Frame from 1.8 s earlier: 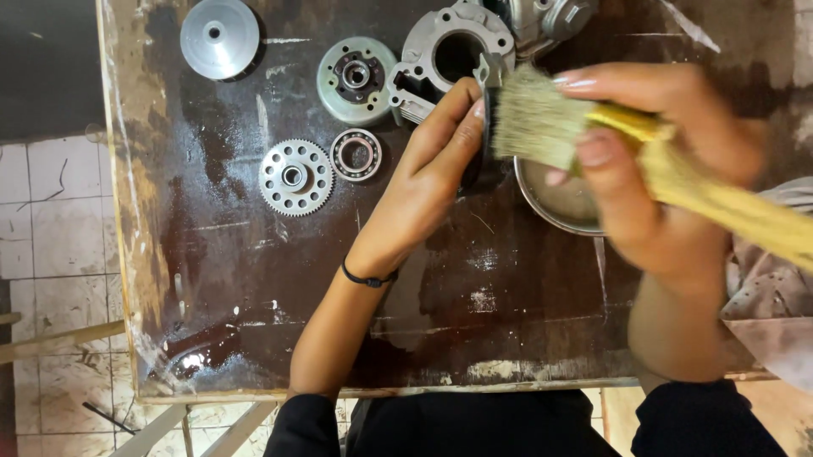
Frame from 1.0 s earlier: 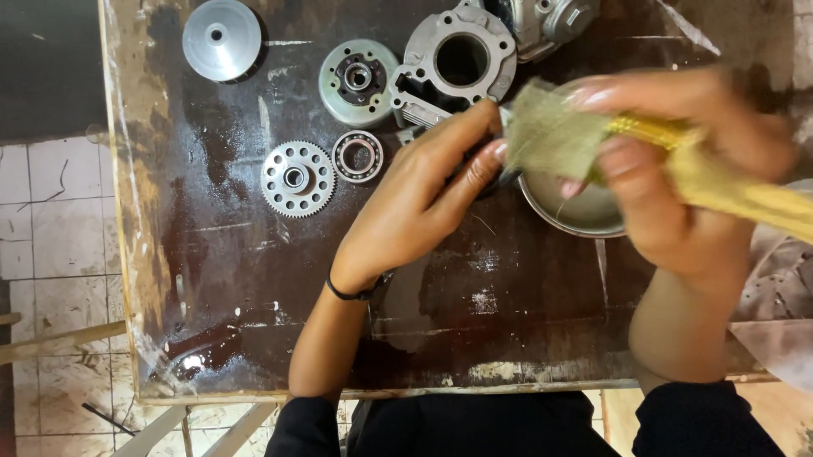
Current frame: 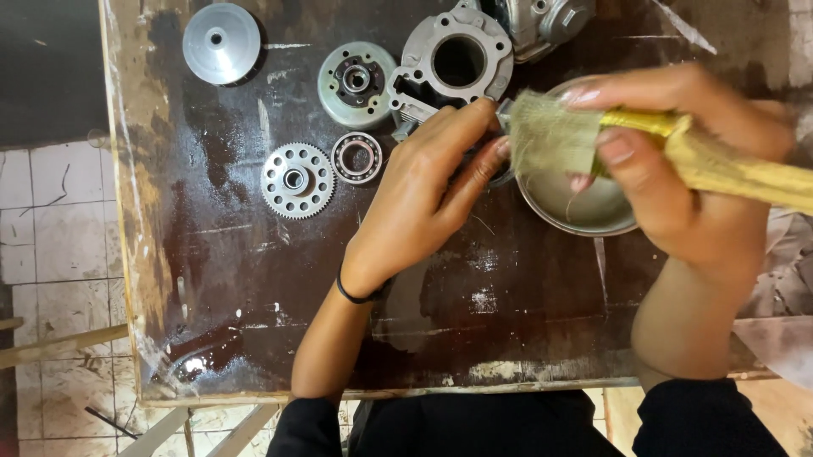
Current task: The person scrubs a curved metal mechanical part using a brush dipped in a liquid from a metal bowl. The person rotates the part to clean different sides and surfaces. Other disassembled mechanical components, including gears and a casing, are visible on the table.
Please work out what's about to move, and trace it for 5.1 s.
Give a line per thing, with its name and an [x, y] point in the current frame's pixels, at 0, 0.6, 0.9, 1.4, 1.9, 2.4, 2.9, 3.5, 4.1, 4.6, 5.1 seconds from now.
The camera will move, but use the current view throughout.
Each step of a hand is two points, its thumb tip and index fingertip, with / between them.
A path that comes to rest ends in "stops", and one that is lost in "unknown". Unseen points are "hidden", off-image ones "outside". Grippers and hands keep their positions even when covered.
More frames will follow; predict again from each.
wooden paintbrush with red tip: [705, 165] [695, 191] [709, 186] [702, 166] [647, 185] [656, 174] [711, 154] [643, 209] [614, 243] [552, 286] [581, 311]
curved metal brake shoe: [498, 152] [483, 156] [500, 156] [494, 149] [473, 154] [480, 162] [499, 157] [444, 166] [421, 168] [379, 194] [413, 182]
left hand: [505, 151]/[493, 127] [492, 151]/[469, 150] [505, 161]/[481, 154] [495, 147]/[477, 143] [493, 161]/[477, 146] [492, 170]/[478, 153] [499, 160]/[478, 157] [404, 140]/[483, 134] [369, 135]/[453, 155] [263, 119]/[359, 188] [347, 131]/[412, 157]
right hand: [607, 127]/[593, 94] [602, 154]/[587, 132] [620, 156]/[600, 127] [587, 124]/[576, 103] [549, 118]/[547, 93] [548, 116]/[540, 100] [595, 117]/[586, 92] [546, 168]/[527, 132] [485, 205]/[478, 168] [435, 235]/[429, 203] [444, 239]/[456, 214]

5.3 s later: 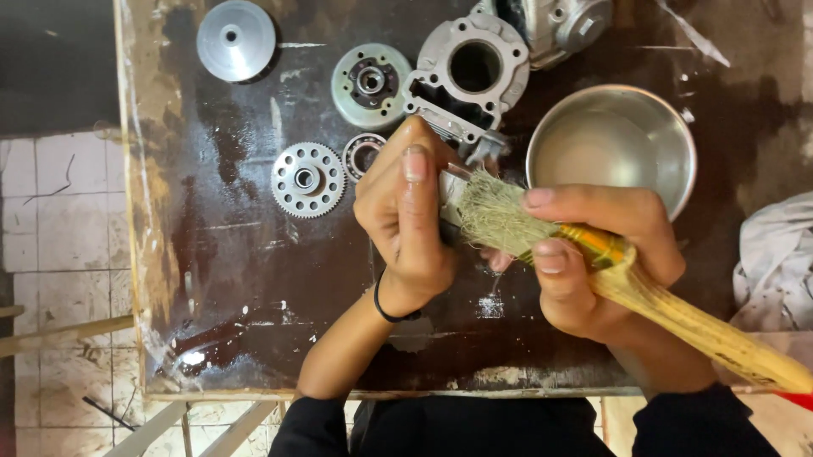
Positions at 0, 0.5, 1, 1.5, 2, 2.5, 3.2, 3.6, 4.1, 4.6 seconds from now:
wooden paintbrush with red tip: [642, 294] [577, 274] [594, 297] [581, 230] [583, 246] [610, 284] [614, 251] [572, 262] [607, 230] [623, 267]
curved metal brake shoe: [457, 193] [402, 194] [398, 210] [401, 210] [404, 215] [403, 215] [415, 219] [409, 213] [416, 212] [410, 215]
left hand: [416, 160]/[447, 190] [326, 120]/[386, 177] [313, 163]/[385, 187] [302, 167]/[381, 202] [304, 156]/[383, 194] [320, 171]/[401, 209] [322, 185]/[405, 222] [318, 163]/[388, 199] [327, 163]/[396, 210] [344, 164]/[402, 214]
right hand: [545, 247]/[547, 208] [457, 219]/[457, 200] [456, 234]/[456, 210] [472, 174]/[474, 152] [468, 177]/[472, 156] [470, 215]/[467, 189] [489, 175]/[492, 152] [466, 192]/[466, 168] [481, 175]/[481, 147] [473, 221]/[473, 192]

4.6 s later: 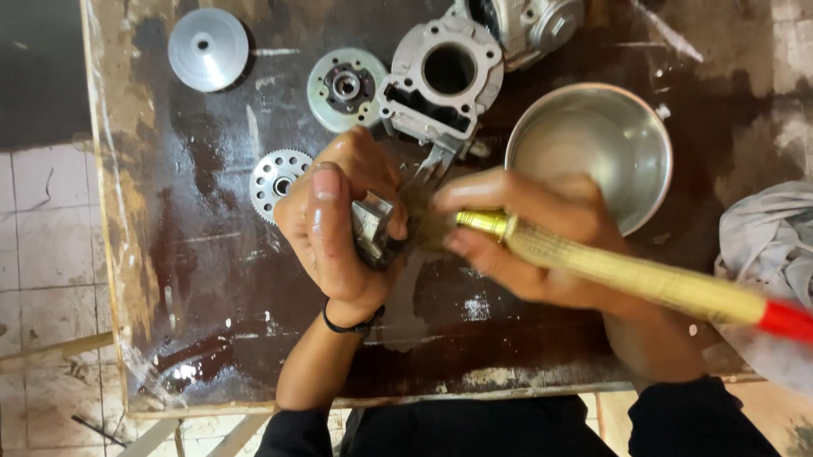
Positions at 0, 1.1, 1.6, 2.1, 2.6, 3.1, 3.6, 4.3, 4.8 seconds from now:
wooden paintbrush with red tip: [603, 268] [592, 231] [582, 279] [569, 294] [591, 216] [567, 205] [546, 250] [557, 232] [568, 225]
curved metal brake shoe: [391, 222] [395, 223] [393, 194] [408, 185] [402, 174] [387, 176] [373, 179] [380, 195] [399, 184]
left hand: [322, 174]/[385, 221] [326, 182]/[388, 222] [313, 153]/[384, 177] [346, 138]/[404, 165] [343, 131]/[395, 160] [301, 147]/[372, 174] [291, 148]/[353, 175] [282, 155]/[357, 196] [318, 205]/[386, 190]
right hand: [457, 226]/[455, 197] [476, 176]/[476, 153] [449, 216]/[450, 186] [444, 248]/[451, 198] [523, 204]/[445, 171] [471, 192]/[454, 171] [438, 232]/[442, 179] [456, 224]/[464, 179] [464, 220]/[465, 194]

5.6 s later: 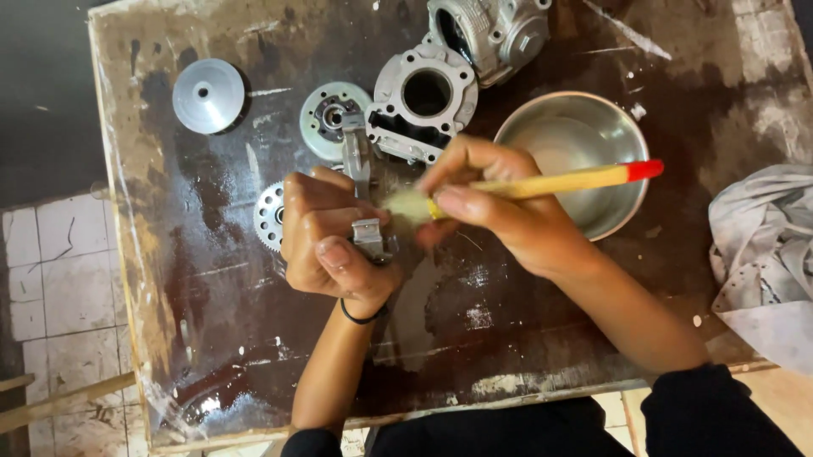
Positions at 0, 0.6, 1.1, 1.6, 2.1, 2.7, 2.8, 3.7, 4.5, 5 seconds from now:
wooden paintbrush with red tip: [521, 189] [516, 219] [517, 229] [519, 253] [537, 222] [554, 217] [550, 212] [539, 214] [532, 235] [542, 200]
curved metal brake shoe: [363, 197] [353, 208] [354, 232] [348, 239] [370, 233] [362, 238] [361, 234] [357, 239] [356, 236] [367, 224]
left hand: [334, 236]/[369, 210] [301, 249]/[354, 219] [219, 230]/[299, 241] [212, 206]/[298, 234] [246, 210]/[324, 239] [233, 201]/[318, 238] [226, 198]/[306, 236] [225, 216]/[304, 244] [238, 248]/[320, 259] [263, 239]/[349, 248]
right hand: [447, 201]/[431, 200] [423, 243]/[420, 208] [421, 240]/[434, 191] [416, 253]/[433, 211] [423, 229]/[441, 185] [430, 236]/[436, 192] [437, 220]/[448, 178] [420, 232]/[426, 186] [428, 260]/[426, 216] [433, 229]/[430, 186]

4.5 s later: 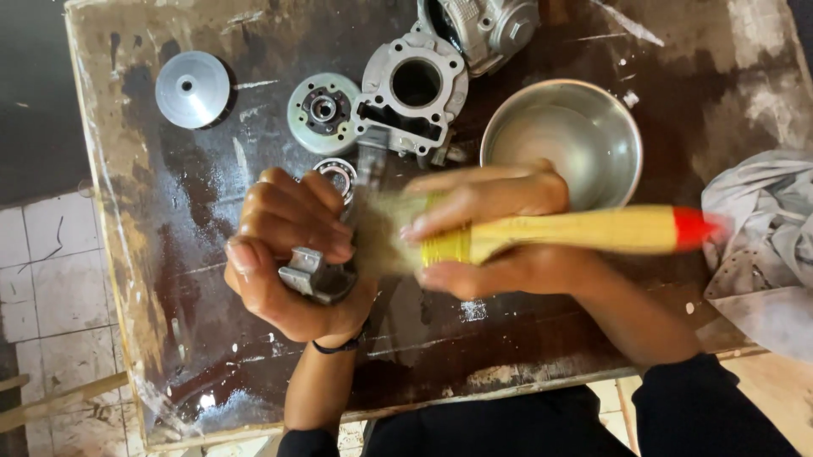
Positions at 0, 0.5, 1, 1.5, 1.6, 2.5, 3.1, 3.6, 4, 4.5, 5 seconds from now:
wooden paintbrush with red tip: [533, 231] [543, 195] [547, 193] [557, 213] [562, 195] [533, 177] [520, 221] [525, 210] [523, 229] [544, 194] [549, 257]
curved metal brake shoe: [352, 235] [363, 222] [368, 214] [374, 216] [377, 207] [369, 199] [361, 199] [354, 225] [352, 231] [353, 246] [351, 247]
left hand: [229, 250]/[315, 259] [254, 240]/[345, 247] [290, 256]/[365, 243] [318, 261]/[377, 249] [333, 250]/[377, 242] [310, 239]/[371, 232] [303, 245]/[362, 237] [208, 249]/[302, 256] [191, 234]/[302, 254] [172, 248]/[283, 271] [162, 239]/[294, 275]
right hand: [427, 258]/[424, 213] [431, 225]/[428, 182] [433, 243]/[420, 210] [455, 251]/[436, 226] [446, 241]/[430, 217] [432, 222]/[418, 196] [412, 238]/[412, 192] [411, 249]/[414, 205] [418, 240]/[424, 185] [434, 215]/[444, 170] [440, 269]/[452, 262]

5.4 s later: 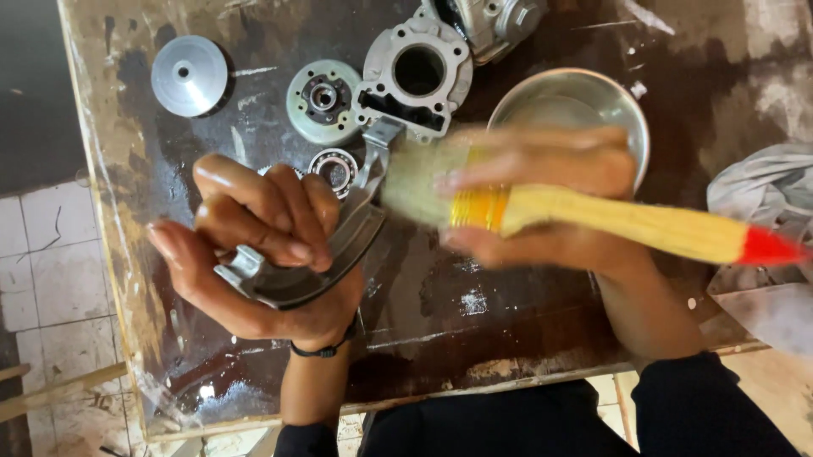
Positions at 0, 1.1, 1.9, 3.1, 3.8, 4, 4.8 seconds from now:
wooden paintbrush with red tip: [578, 213] [573, 210] [571, 213] [546, 182] [557, 200] [539, 194] [549, 200]
curved metal brake shoe: [346, 244] [365, 229] [366, 221] [353, 196] [348, 187] [351, 195] [359, 207]
left hand: [153, 228]/[274, 261] [192, 222]/[306, 242] [214, 237]/[316, 251] [313, 323]/[366, 256] [302, 297]/[357, 244] [310, 314]/[367, 250] [278, 283]/[348, 263]
right hand: [436, 227]/[452, 186] [439, 209]/[452, 151] [436, 259]/[424, 211] [445, 215]/[423, 203] [457, 231]/[427, 201] [440, 229]/[422, 196] [440, 253]/[429, 210]

